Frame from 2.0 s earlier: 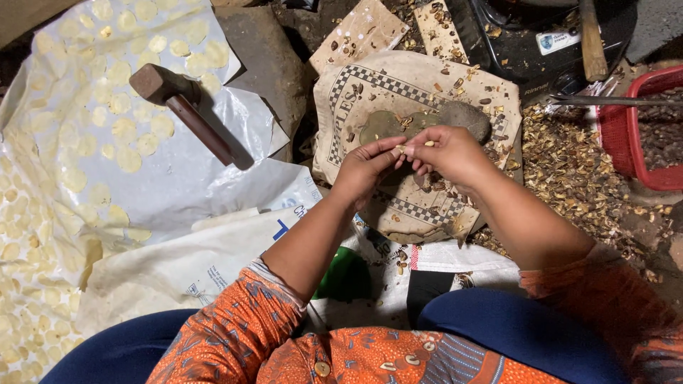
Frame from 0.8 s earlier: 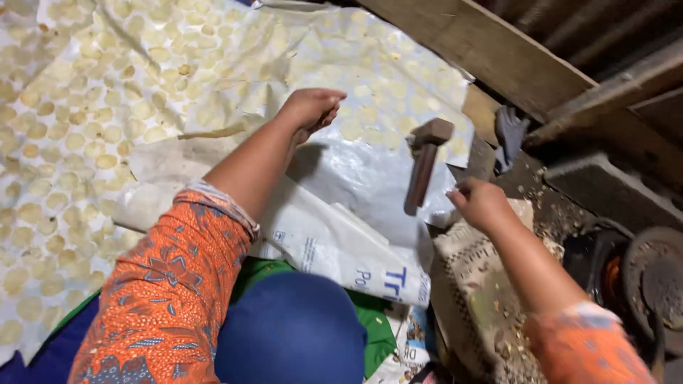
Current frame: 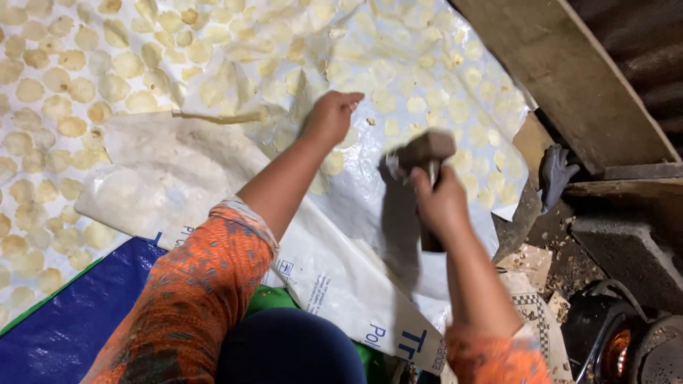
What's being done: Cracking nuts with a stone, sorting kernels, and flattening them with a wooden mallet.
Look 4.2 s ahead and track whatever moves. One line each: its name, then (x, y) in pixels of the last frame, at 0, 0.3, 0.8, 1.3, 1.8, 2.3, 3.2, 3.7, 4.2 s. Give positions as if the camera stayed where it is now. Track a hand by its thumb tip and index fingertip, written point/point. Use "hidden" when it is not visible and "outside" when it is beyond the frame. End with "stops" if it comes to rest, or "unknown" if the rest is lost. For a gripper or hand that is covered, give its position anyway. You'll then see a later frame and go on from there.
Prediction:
wooden-handled mallet: (426, 171) (411, 110) (466, 72) (394, 107) (470, 93) (407, 125) (379, 137) (496, 235) (465, 205)
handful of pale shelled kernels: hidden (318, 104) (331, 116) (346, 128) (361, 141) hidden hidden (428, 191) hidden
left hand: (350, 106)/(362, 99) (334, 106)/(336, 100) (360, 117)/(361, 110) (323, 127)/(323, 127) (354, 131)/(362, 143) (312, 123)/(322, 124) (307, 109)/(313, 97) (422, 189)/(430, 188) (431, 159)/(435, 156)
right hand: (413, 173)/(433, 176) (400, 128)/(420, 120) (448, 78)/(464, 79) (379, 118)/(406, 110) (444, 107)/(462, 91) (391, 134)/(413, 129) (371, 156)/(394, 148) (482, 236)/(494, 242) (451, 221)/(477, 220)

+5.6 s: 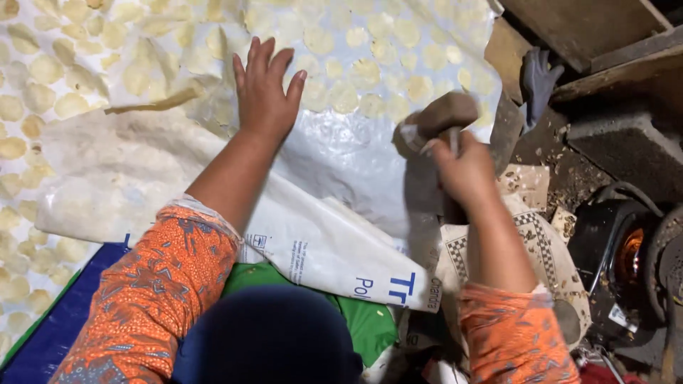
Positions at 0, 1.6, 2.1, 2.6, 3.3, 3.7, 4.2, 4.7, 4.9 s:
wooden-handled mallet: (446, 128) (416, 142) stops
left hand: (300, 75)/(291, 54) (303, 219)/(315, 180) unknown
right hand: (435, 147)/(445, 145) (474, 221)/(491, 201) (631, 353)/(629, 358) outside (659, 379)/(672, 368) (653, 380)/(653, 364) (650, 382)/(665, 373) (643, 377)/(660, 368) (662, 379)/(674, 374)

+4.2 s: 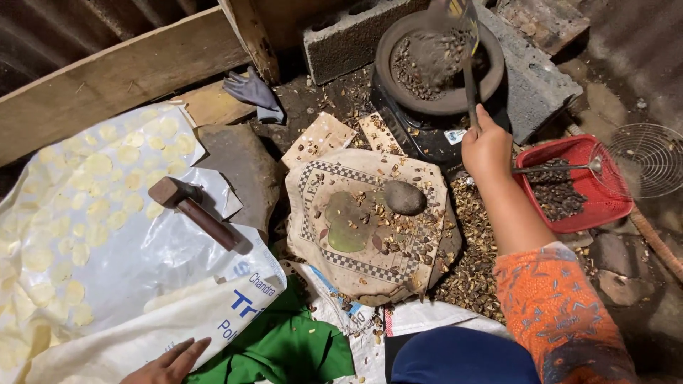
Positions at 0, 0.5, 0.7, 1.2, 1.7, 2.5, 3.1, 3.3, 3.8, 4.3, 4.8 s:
perforated metal spatula: (465, 48) (470, 61) (469, 57) (487, 48) (458, 88) (433, 64) (423, 68) (430, 69) (429, 98) (431, 94) (414, 90)
left hand: (186, 370)/(208, 342) (188, 375)/(211, 343) outside/(216, 346) outside/(261, 380) outside outside outside/(189, 377) outside outside outside/(194, 374) outside/(196, 373)
right hand: (475, 132)/(480, 112) (480, 131)/(486, 109) (476, 121)/(485, 104) (504, 99)/(512, 86) (469, 118)/(472, 114) (464, 110)/(471, 99) (453, 138)/(459, 119) (453, 144)/(459, 127) (461, 149)/(461, 142) (463, 152)/(464, 145) (450, 149)/(448, 141)

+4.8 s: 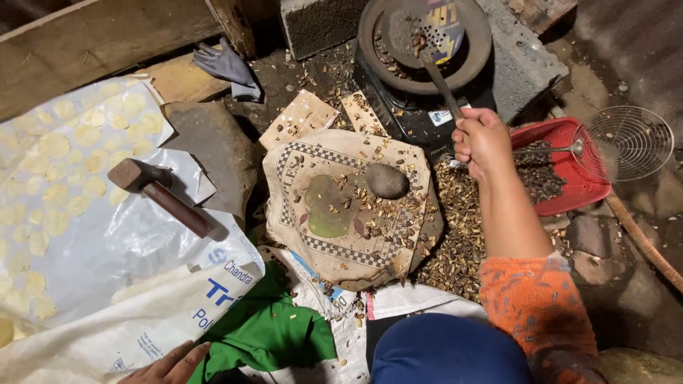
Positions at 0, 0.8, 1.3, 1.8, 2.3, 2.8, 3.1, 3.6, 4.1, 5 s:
round grey stone: (386, 180) (386, 180) (386, 180) (386, 180) (386, 180) (386, 180) (386, 180) (384, 167) (385, 195) (361, 189)
perforated metal spatula: (427, 58) (426, 67) (425, 65) (437, 62) (420, 60) (409, 45) (393, 97) stops
handful of roasted nuts: (419, 43) (425, 52) (416, 53) (418, 53) (407, 56) (342, 139) (294, 190) hidden hidden hidden
right hand: (461, 121)/(459, 113) (462, 132)/(466, 123) (459, 132)/(463, 122) (467, 127)/(477, 116) (464, 134)/(469, 121) (471, 122)/(477, 102) (397, 126)/(390, 114) (364, 188)/(355, 156) (364, 205)/(360, 183) (340, 199)/(342, 175)

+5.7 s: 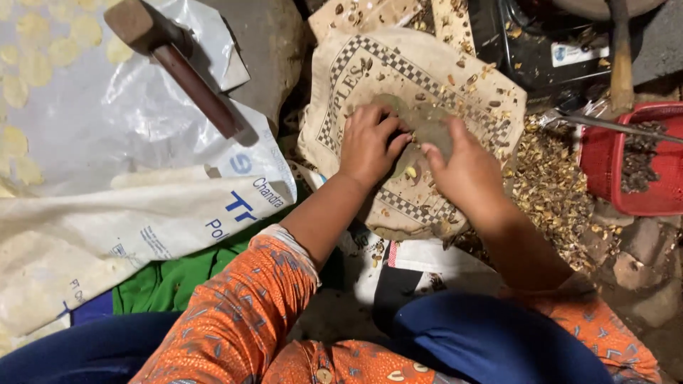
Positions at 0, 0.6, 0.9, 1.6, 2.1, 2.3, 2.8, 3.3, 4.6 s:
round grey stone: (435, 137) (429, 121) (428, 127) (414, 128) (414, 124) (409, 130) (402, 109) (379, 159) (473, 96)
handful of roasted nuts: (411, 139) (405, 139) (402, 139) (391, 142) (383, 144) (396, 141) stops
left hand: (406, 137)/(401, 129) (390, 134)/(394, 120) (394, 137)/(391, 126) (391, 134)/(385, 123) (385, 127)/(379, 118) (372, 135)/(368, 107) (378, 147)/(371, 109) (354, 135)/(350, 100) (394, 124)/(391, 129)
right hand: (424, 143)/(441, 117) (424, 140)/(431, 110) (418, 145)/(431, 114) (406, 142)/(421, 111) (408, 130)/(425, 105) (405, 139)/(415, 111) (396, 119)/(410, 90) (380, 174)/(387, 149) (438, 166)/(441, 159)

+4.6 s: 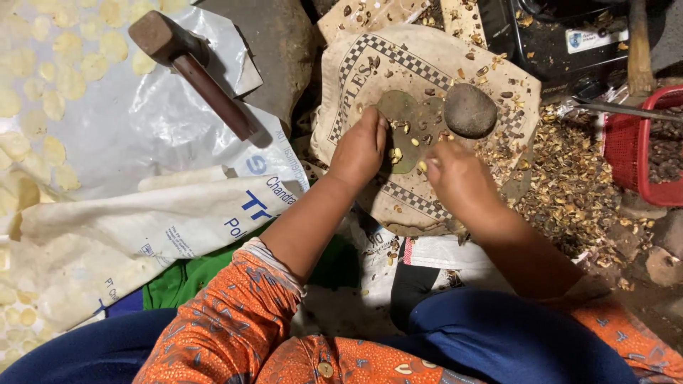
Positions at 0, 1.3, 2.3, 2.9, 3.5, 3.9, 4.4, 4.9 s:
wooden-handled mallet: (185, 65) (185, 65) (148, 35) outside (99, 63) outside (48, 32) (71, 52)
handful of roasted nuts: (403, 147) (392, 138) hidden (98, 75) hidden hidden hidden (41, 114)
left hand: (384, 122)/(381, 127) (398, 102)/(407, 112) (145, 84)/(125, 72) (157, 70)/(143, 68) (127, 86)/(121, 85) (122, 77)/(122, 77) (109, 94)/(100, 92) (105, 98)/(94, 95)
right hand: (432, 163)/(434, 156) (454, 130)/(435, 110) (186, 49)/(213, 35) (41, 19)/(57, 25) (138, 61)/(159, 47) (75, 54)/(87, 46) (100, 47)/(130, 33) (113, 60)/(134, 41)

